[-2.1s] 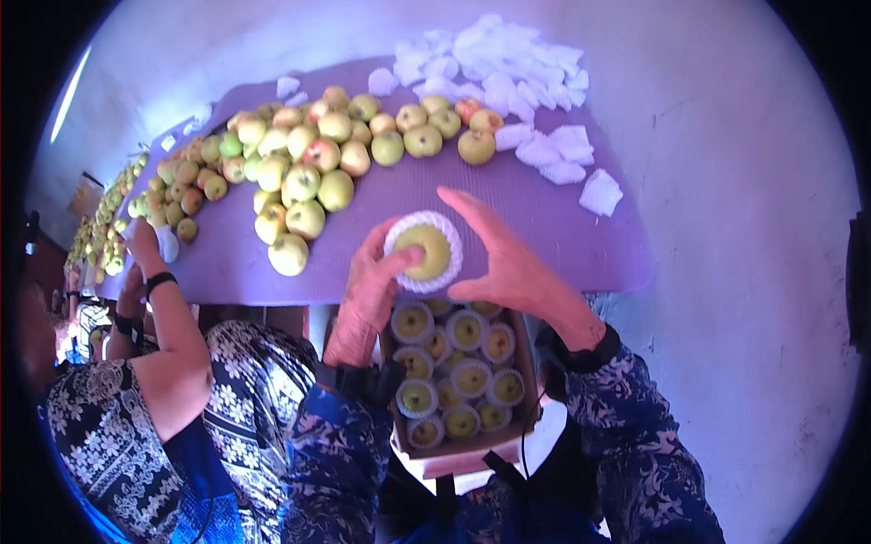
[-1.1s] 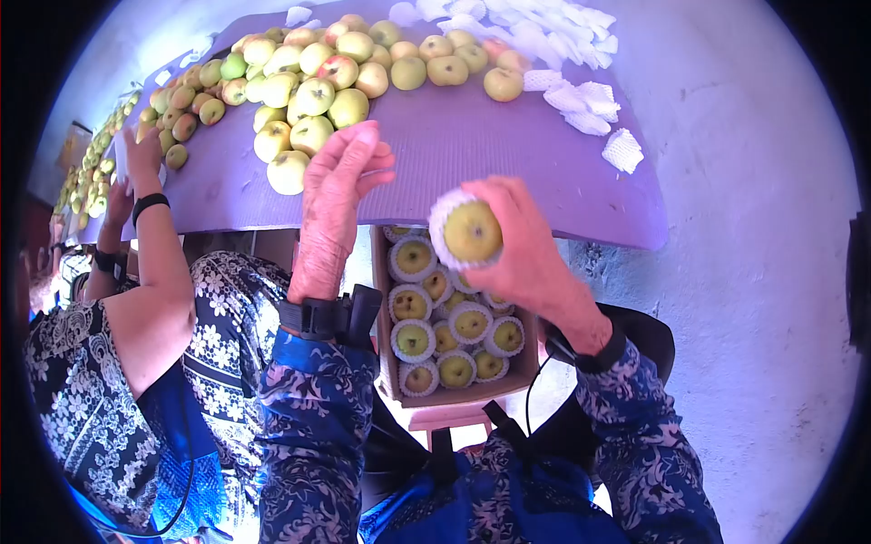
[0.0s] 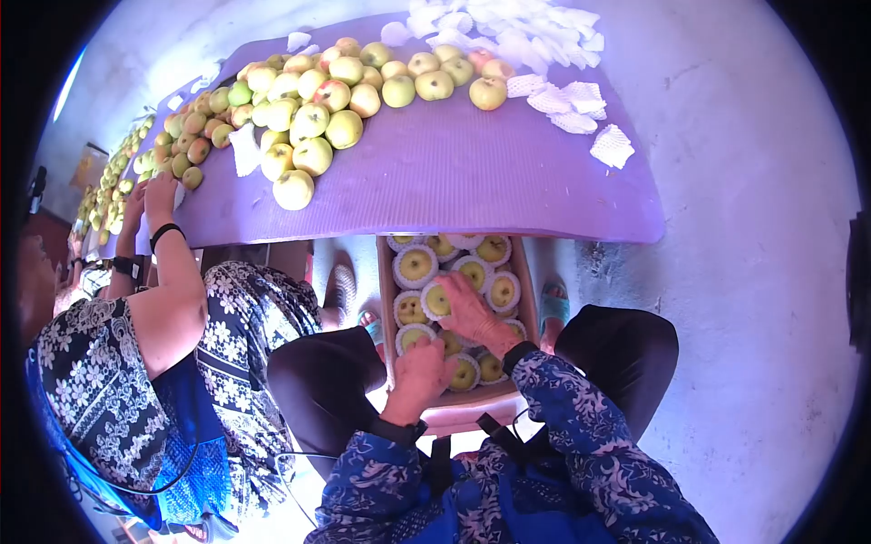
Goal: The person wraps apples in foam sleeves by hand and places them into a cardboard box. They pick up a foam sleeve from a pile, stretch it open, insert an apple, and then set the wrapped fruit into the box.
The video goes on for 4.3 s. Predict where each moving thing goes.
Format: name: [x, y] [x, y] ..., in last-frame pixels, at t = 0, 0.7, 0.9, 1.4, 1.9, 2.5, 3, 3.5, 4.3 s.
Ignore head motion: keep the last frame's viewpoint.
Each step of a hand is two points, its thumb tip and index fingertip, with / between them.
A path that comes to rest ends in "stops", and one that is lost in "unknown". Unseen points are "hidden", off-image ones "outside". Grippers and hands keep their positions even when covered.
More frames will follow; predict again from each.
white foam net sleeve: [550, 99] [550, 99] [550, 99] [550, 99] [550, 99] [550, 99] [551, 100] [534, 110] [450, 171]
left hand: [453, 366]/[440, 354] [453, 369]/[439, 353] [454, 370]/[440, 354] [451, 374]/[439, 356] [452, 358]/[443, 335] [439, 198]/[445, 190] [453, 206]/[455, 195] [438, 178]/[448, 174] [437, 161]/[425, 147]
right hand: [444, 320]/[438, 280] [443, 323]/[436, 280] [439, 322]/[428, 289] [438, 315]/[428, 299] [427, 319]/[424, 289] [482, 214]/[482, 199] [543, 139]/[543, 125] [549, 110]/[556, 98] [466, 155]/[460, 136]

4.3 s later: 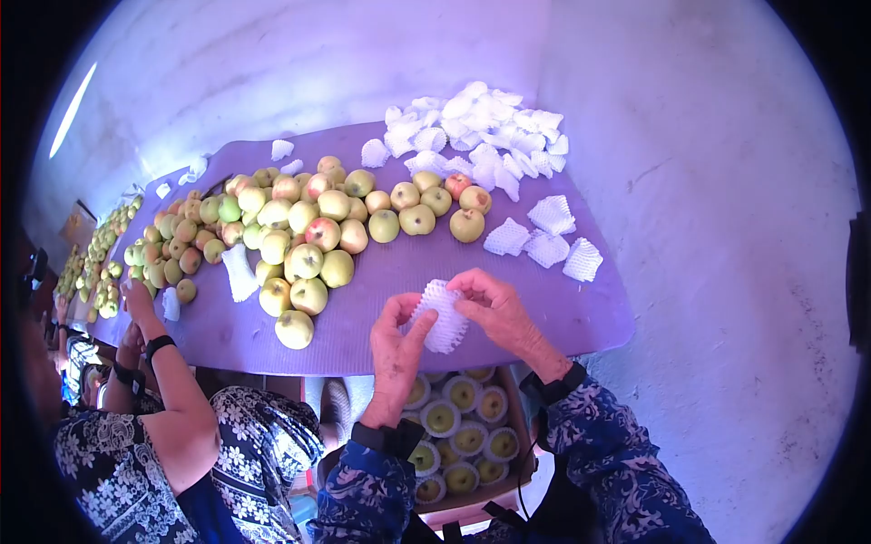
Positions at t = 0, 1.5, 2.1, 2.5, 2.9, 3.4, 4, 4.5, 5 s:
white foam net sleeve: [441, 316] [423, 330] [425, 338] [407, 336] [404, 334] [425, 353] [412, 347] [418, 329] [402, 319]
yellow apple with brown blemish: [467, 226] [467, 226] [467, 226] [465, 224] [463, 227] [411, 321] [424, 327] [425, 325] [402, 318]
left hand: [431, 314]/[419, 299] [410, 328]/[404, 310] [408, 342]/[406, 322] [393, 327]/[383, 318] [391, 324]/[378, 322] [400, 322]/[392, 324] [396, 316]/[401, 326] [422, 324]/[406, 318] [395, 317]/[386, 307]
right hand: [457, 308]/[450, 290] [441, 318]/[437, 306] [437, 321]/[435, 306] [460, 236]/[482, 207] [453, 239]/[472, 209] [412, 349]/[411, 293] [424, 361]/[422, 302] [432, 360]/[422, 300] [431, 348]/[429, 297]

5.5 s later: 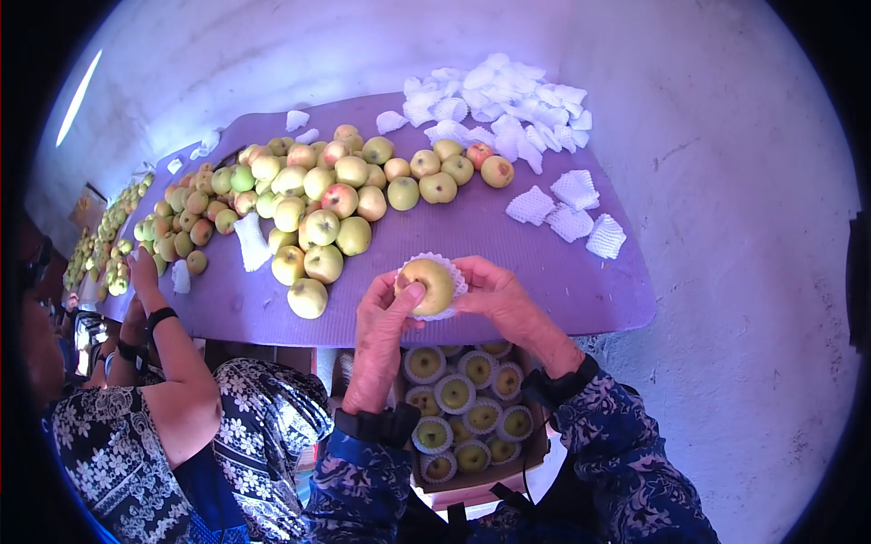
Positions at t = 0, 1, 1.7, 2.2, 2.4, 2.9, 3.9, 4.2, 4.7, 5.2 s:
white foam net sleeve: [431, 286] [426, 285] [437, 285] [435, 309] [426, 313] [416, 301] [427, 307] [424, 304] [426, 305] [435, 306]
yellow apple with brown blemish: [426, 287] [424, 288] [436, 285] [434, 310] [425, 313] [417, 302] [429, 308] [428, 308] [422, 308] [432, 315]
left hand: [418, 286]/[410, 275] [429, 291]/[398, 285] [398, 282]/[400, 290] [429, 305]/[410, 275] [426, 303]/[413, 277] [412, 292]/[405, 270] [422, 292]/[422, 286] [426, 291]/[429, 285] [433, 295]/[427, 282] [449, 302]/[437, 280]
right hand: [455, 303]/[445, 269] [437, 316]/[443, 267] [439, 297]/[450, 262] [441, 322]/[435, 264] [439, 311]/[436, 262] [450, 293]/[444, 281] [444, 333]/[428, 259] [430, 331]/[417, 260] [430, 327]/[417, 266] [444, 333]/[425, 283]

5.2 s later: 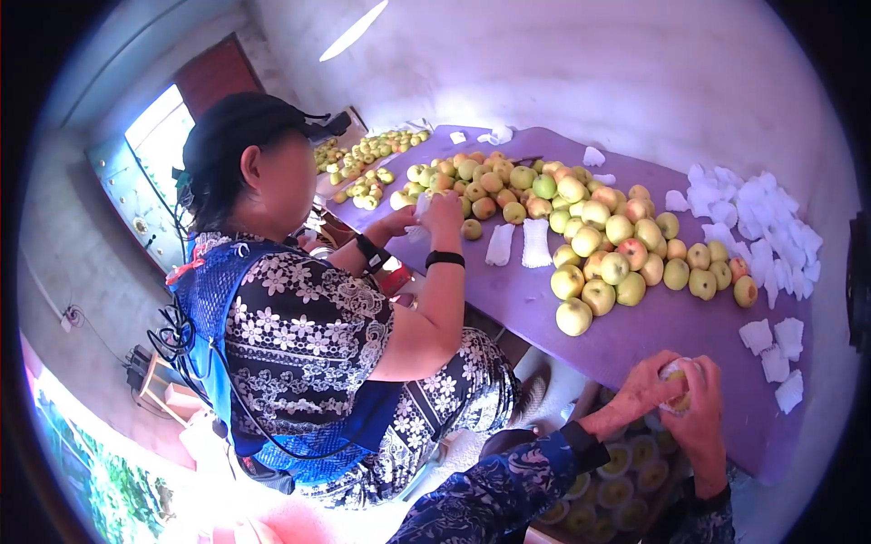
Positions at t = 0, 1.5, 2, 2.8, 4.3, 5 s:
white foam net sleeve: [675, 384] [673, 393] [704, 407] [593, 505] stops
yellow apple with brown blemish: [676, 389] [680, 397] [711, 415] [593, 505] stops
left hand: [686, 386]/[682, 363] [682, 354]/[694, 361] [651, 403]/[653, 411] [571, 484]/[574, 482] [571, 484]/[572, 483] [574, 490]/[574, 487]
right hand: [669, 407]/[685, 362] [671, 415]/[698, 379] [693, 438]/[730, 397] [588, 520]/[602, 489] [584, 516]/[599, 488] [586, 512]/[594, 490]

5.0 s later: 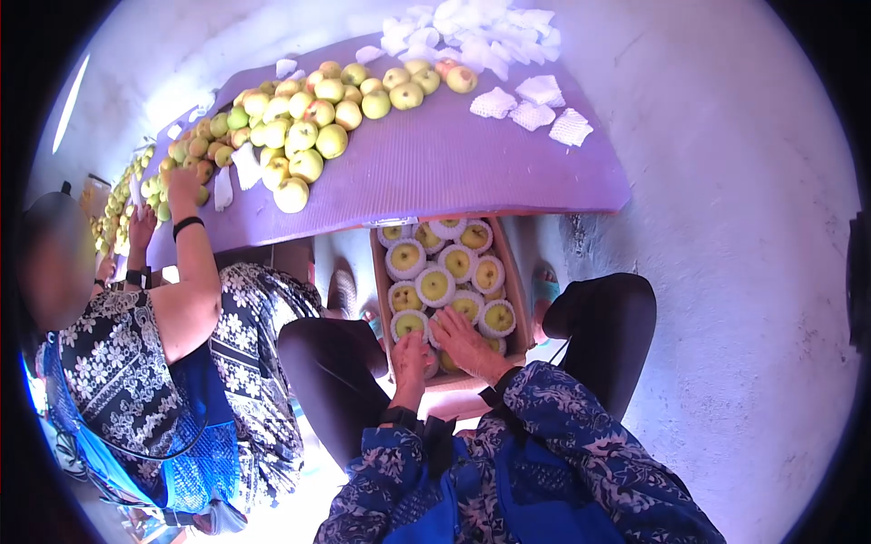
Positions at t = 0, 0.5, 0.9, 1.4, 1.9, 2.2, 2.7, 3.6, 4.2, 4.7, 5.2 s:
white foam net sleeve: [493, 103] [493, 103] [493, 103] [493, 104] [471, 112] [410, 166] [401, 183] [406, 190] [402, 186] [394, 182] [376, 174]
yellow-green apple: [406, 95] [406, 95] [406, 95] [406, 95] [406, 95] [406, 95] [406, 95] [406, 95] [403, 96] [408, 107] [410, 117]
left hand: [416, 332]/[420, 330] [400, 298]/[409, 293] [408, 186]/[421, 190] [413, 178]/[425, 179] [393, 165]/[403, 163] [373, 166]/[361, 148] [373, 174]/[371, 162] [388, 178]/[382, 172] [379, 170]/[372, 171] [370, 167]/[364, 168] [354, 165]/[349, 160]
right hand: [447, 342]/[433, 319] [436, 338]/[429, 325] [447, 258]/[443, 240] [479, 132]/[479, 113] [474, 132]/[471, 120] [436, 172]/[420, 159] [402, 163]/[413, 148] [410, 165]/[409, 154] [402, 100]/[399, 72] [403, 113]/[407, 92] [402, 116]/[408, 93]

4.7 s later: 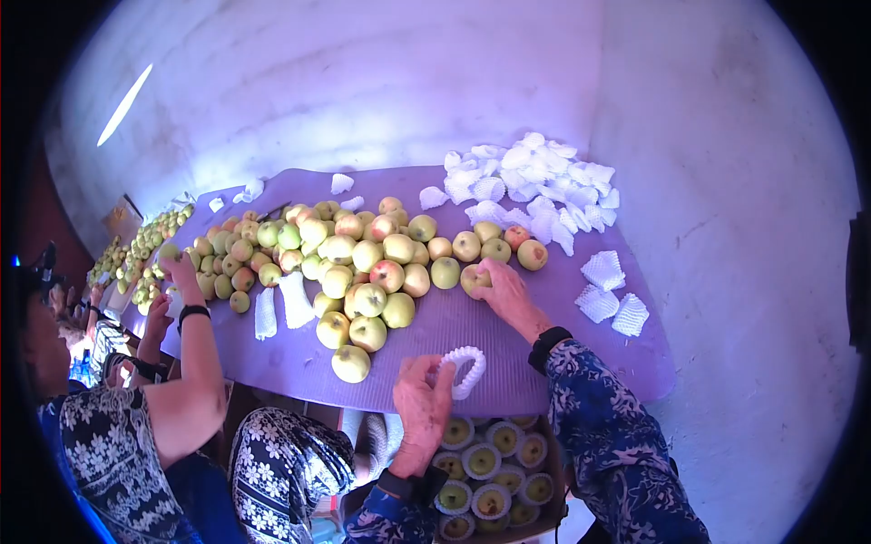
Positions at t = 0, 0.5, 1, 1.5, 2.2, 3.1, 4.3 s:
white foam net sleeve: [463, 371] [442, 361] [466, 372] [500, 361] [491, 370] [496, 358] [508, 392]
yellow-green apple: [476, 280] [476, 290] [523, 323] [526, 343] [527, 337] [506, 372] [505, 365]
left hand: [450, 367]/[442, 363] [434, 362]/[428, 353] [457, 363]/[443, 364] [482, 358]/[466, 359] [471, 363]/[456, 364] [480, 368]/[465, 365] [484, 377]/[478, 378]
right hand: [476, 292]/[482, 269] [473, 295]/[481, 269] [534, 325]/[527, 309] [542, 345]/[533, 325] [552, 341]/[530, 322] [525, 386]/[507, 352] [505, 380]/[511, 356]

